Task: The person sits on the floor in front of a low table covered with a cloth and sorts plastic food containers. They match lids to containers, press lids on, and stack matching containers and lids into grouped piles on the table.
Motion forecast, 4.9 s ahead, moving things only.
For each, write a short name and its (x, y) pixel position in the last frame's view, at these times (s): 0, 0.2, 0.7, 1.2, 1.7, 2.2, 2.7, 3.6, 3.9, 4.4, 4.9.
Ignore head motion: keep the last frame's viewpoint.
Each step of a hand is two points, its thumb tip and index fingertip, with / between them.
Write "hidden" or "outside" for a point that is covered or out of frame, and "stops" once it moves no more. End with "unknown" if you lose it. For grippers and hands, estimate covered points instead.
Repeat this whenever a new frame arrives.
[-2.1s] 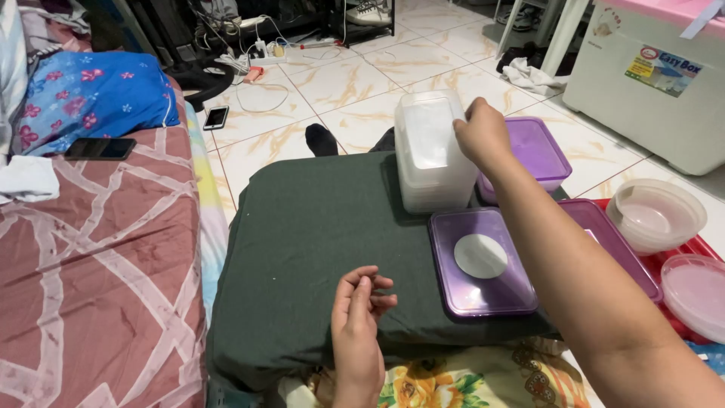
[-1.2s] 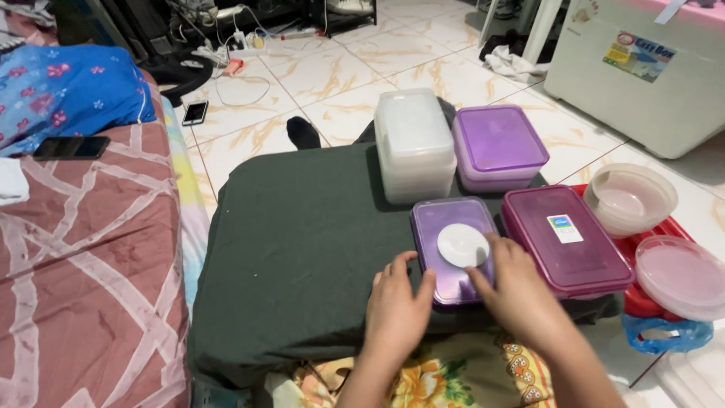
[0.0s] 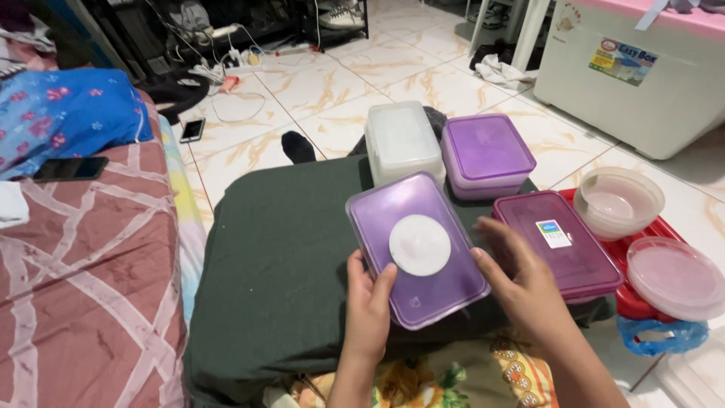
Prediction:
clear rectangular lid with white round label: (418, 247) (408, 249) (402, 248) (410, 251) (414, 253) (501, 126) (485, 143) stops
purple rectangular lid: (417, 253) (406, 255) (401, 254) (408, 256) (405, 259) (395, 257) (396, 258) (414, 248) (408, 249) (404, 266) (409, 257)
left hand: (389, 268)/(379, 246) (374, 266)/(370, 246) (368, 268)/(368, 251) (380, 271)/(372, 252) (380, 272)/(372, 255) (374, 276)/(363, 261) (374, 274)/(363, 259) (397, 267)/(384, 251) (397, 266)/(382, 251) (391, 262)/(355, 216) (399, 249)/(377, 211)
right hand: (476, 259)/(483, 224) (453, 264)/(455, 228) (459, 268)/(454, 227) (460, 262)/(465, 226) (461, 262)/(462, 229) (537, 127)/(541, 106) (517, 148)/(524, 132) (461, 242)/(456, 215) (457, 247)/(452, 222) (428, 278)/(421, 259) (425, 277)/(412, 254)

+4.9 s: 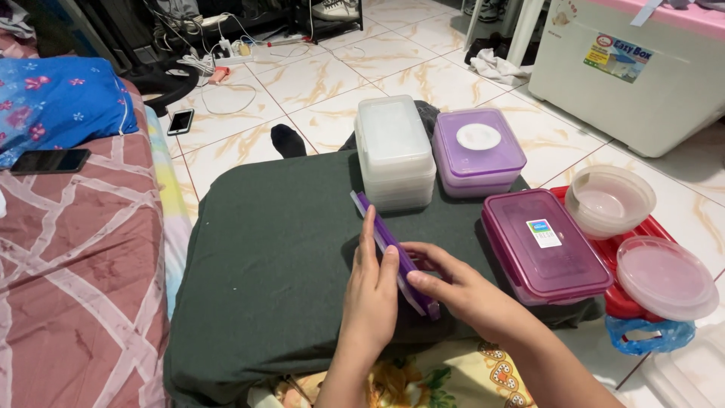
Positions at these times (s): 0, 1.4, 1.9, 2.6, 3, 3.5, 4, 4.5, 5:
purple rectangular lid: (398, 256) (527, 152) (484, 138) (480, 140) (480, 140) hidden hidden hidden hidden
purple rectangular lid: (393, 258) (380, 270) (389, 265) (403, 245) (492, 87) (486, 137) stops
clear rectangular lid with green-edged round label: (389, 261) (374, 270) (382, 265) (378, 264) (385, 263) (389, 247) (409, 214) (485, 125) (477, 138)
left hand: (388, 247)/(367, 208) (360, 264)/(333, 238) (370, 262)/(350, 236) (389, 257)/(382, 234) (376, 273)/(377, 243) (372, 269)/(359, 221) (384, 255)/(335, 205) (443, 234)/(438, 208) (473, 179)/(434, 171)
right hand: (414, 276)/(402, 252) (540, 218)/(541, 194) (485, 161)/(464, 139) (420, 292)/(410, 234) (515, 112)/(513, 89) (448, 169)/(454, 155) (460, 205)/(446, 183) (510, 118)/(519, 98) (500, 129)/(513, 113)

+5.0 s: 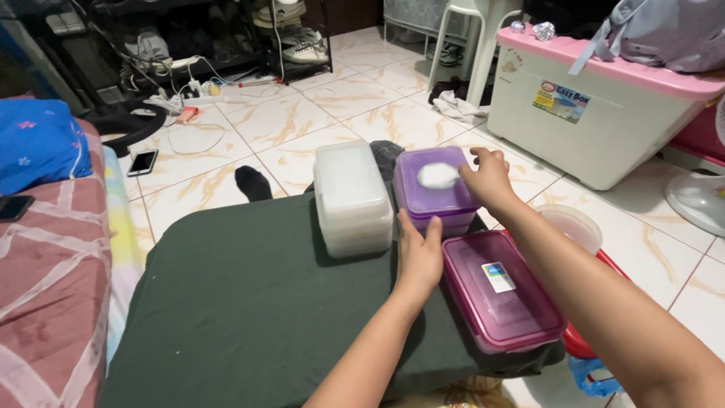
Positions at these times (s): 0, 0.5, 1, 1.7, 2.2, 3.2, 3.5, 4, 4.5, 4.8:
magenta clip-on lid with sticker: (501, 286) (501, 286) (501, 286) (404, 335) (378, 301) (379, 344) (428, 360) (407, 320) (403, 325) (403, 325)
clear rectangular container: (498, 300) (498, 300) (498, 300) (403, 346) (360, 310) (348, 323) (268, 305) (286, 296) (344, 139) (354, 170)
left hand: (437, 216)/(400, 209) (419, 210)/(396, 206) (452, 287)/(413, 273) (374, 332)/(363, 309) (310, 321)/(353, 302) (309, 341)/(356, 334) (218, 326)/(275, 277) (251, 316)/(286, 269) (331, 163)/(323, 139) (341, 173)/(338, 152)
right hand: (461, 167)/(472, 151) (455, 169)/(444, 174) (520, 269)/(518, 255) (442, 324)/(430, 294) (428, 297)/(402, 267) (417, 302)/(417, 255) (488, 377)/(498, 352) (415, 401)/(405, 332) (372, 155)/(390, 124) (379, 167)/(381, 152)

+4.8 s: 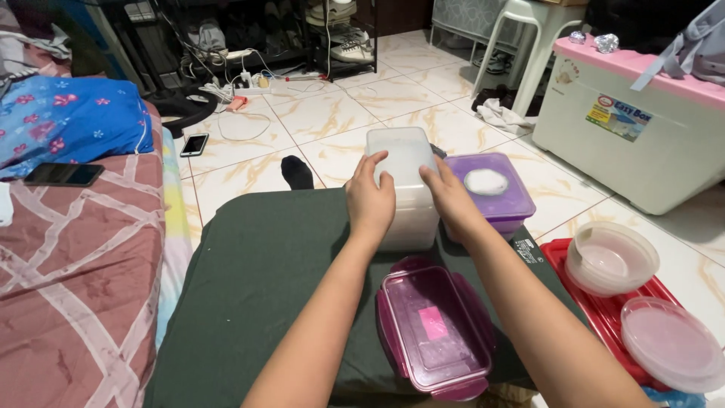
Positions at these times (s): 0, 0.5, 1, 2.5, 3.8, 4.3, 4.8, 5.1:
magenta clip-on lid with sticker: (435, 325) (435, 325) (430, 319) (490, 168) (488, 180) stops
round clear tub with green label: (613, 256) (613, 256) (613, 256) (613, 256) (596, 257) (602, 255) (464, 284) (342, 284)
stack of round clear tubs: (608, 267) (608, 267) (608, 267) (608, 267) (590, 267) (596, 263) (457, 295) (340, 295)
left hand: (384, 171)/(383, 150) (375, 225)/(347, 203) (381, 315)/(373, 289) (485, 170)/(445, 153) (519, 246)/(519, 211) (539, 281)/(534, 241) (460, 351)/(421, 268) (355, 337)/(297, 292)
right hand: (423, 168)/(425, 154) (452, 222)/(454, 206) (477, 380)/(463, 352) (521, 161)/(520, 148) (579, 254)/(583, 238) (583, 289)/(583, 274) (470, 351)/(466, 339) (370, 340)/(359, 323)

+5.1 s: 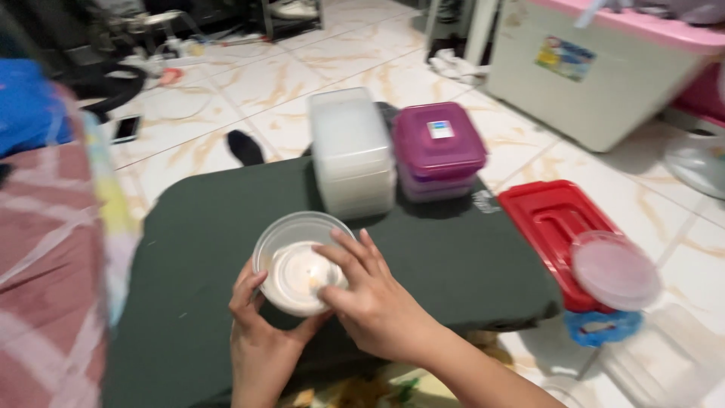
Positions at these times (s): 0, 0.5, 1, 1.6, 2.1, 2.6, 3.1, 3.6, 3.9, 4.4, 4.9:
round clear tub with green label: (304, 261) (278, 263) (247, 263) (247, 263) (247, 263) (247, 263) (247, 263) (247, 263) (244, 248) (267, 224) (294, 226)
stack of round clear tubs: (304, 271) (279, 274) (241, 265) stops
round clear lid: (615, 269) (615, 269) (599, 265) (595, 278) (512, 245) (347, 270) (334, 265) (312, 222) (263, 253) (325, 220) (401, 204)
stack of round clear lids: (614, 273) (614, 273) (597, 270) (593, 281) (514, 249) (344, 279) (326, 279) (306, 309) stops
left hand: (327, 309)/(259, 275) (317, 309)/(228, 265) (505, 312)/(491, 253) (593, 271)/(546, 251) (489, 265)/(443, 234) (346, 288)/(301, 271) (326, 285)/(291, 262) (234, 271)/(195, 259) (211, 262)/(197, 255) (229, 254)/(210, 217) (275, 276)/(271, 243)
right hand: (341, 311)/(327, 296) (320, 312)/(287, 282) (604, 259)/(613, 245) (620, 292)/(626, 292) (547, 254)/(553, 234) (380, 264)/(386, 244) (372, 260)/(377, 237) (358, 225)/(352, 228) (308, 218)/(308, 223) (376, 199)/(366, 207) (437, 208)/(424, 188)

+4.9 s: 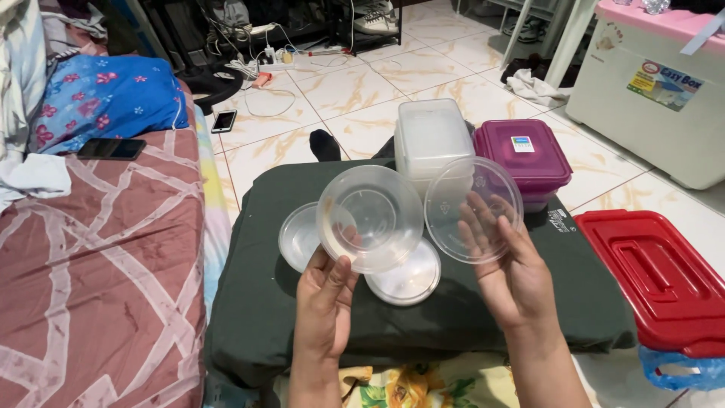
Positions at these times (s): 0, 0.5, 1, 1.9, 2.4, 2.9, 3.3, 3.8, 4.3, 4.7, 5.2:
round clear tub with green label: (369, 218) (358, 213) (359, 212) (417, 227) (425, 248) (451, 277) (512, 252) (562, 241) (571, 241) stops
round clear lid: (473, 210) (495, 204) (488, 208) (434, 221) (427, 246) (452, 274) (514, 249) (565, 233) (575, 233) stops
round clear lid: (403, 269) (403, 269) (403, 269) (403, 269) (403, 269) (403, 269) (403, 269) (403, 269) (398, 264) (400, 258) (351, 248)
left hand: (346, 260)/(343, 232) (367, 270)/(320, 225) (353, 267)/(365, 235) (413, 273)/(382, 240) (401, 268)/(379, 237) (415, 239)/(431, 231) (425, 248)/(411, 224) (334, 240)/(332, 229) (289, 242)/(277, 236) (294, 239)/(275, 229) (294, 240)/(286, 232)
right hand: (507, 220)/(495, 200) (507, 238)/(508, 206) (492, 241)/(468, 227) (434, 274)/(427, 234) (443, 279)/(452, 237) (499, 234)/(466, 229) (567, 222)/(534, 224) (606, 207)/(624, 206) (437, 249)/(445, 248) (436, 237)/(444, 230) (394, 225)/(387, 227)

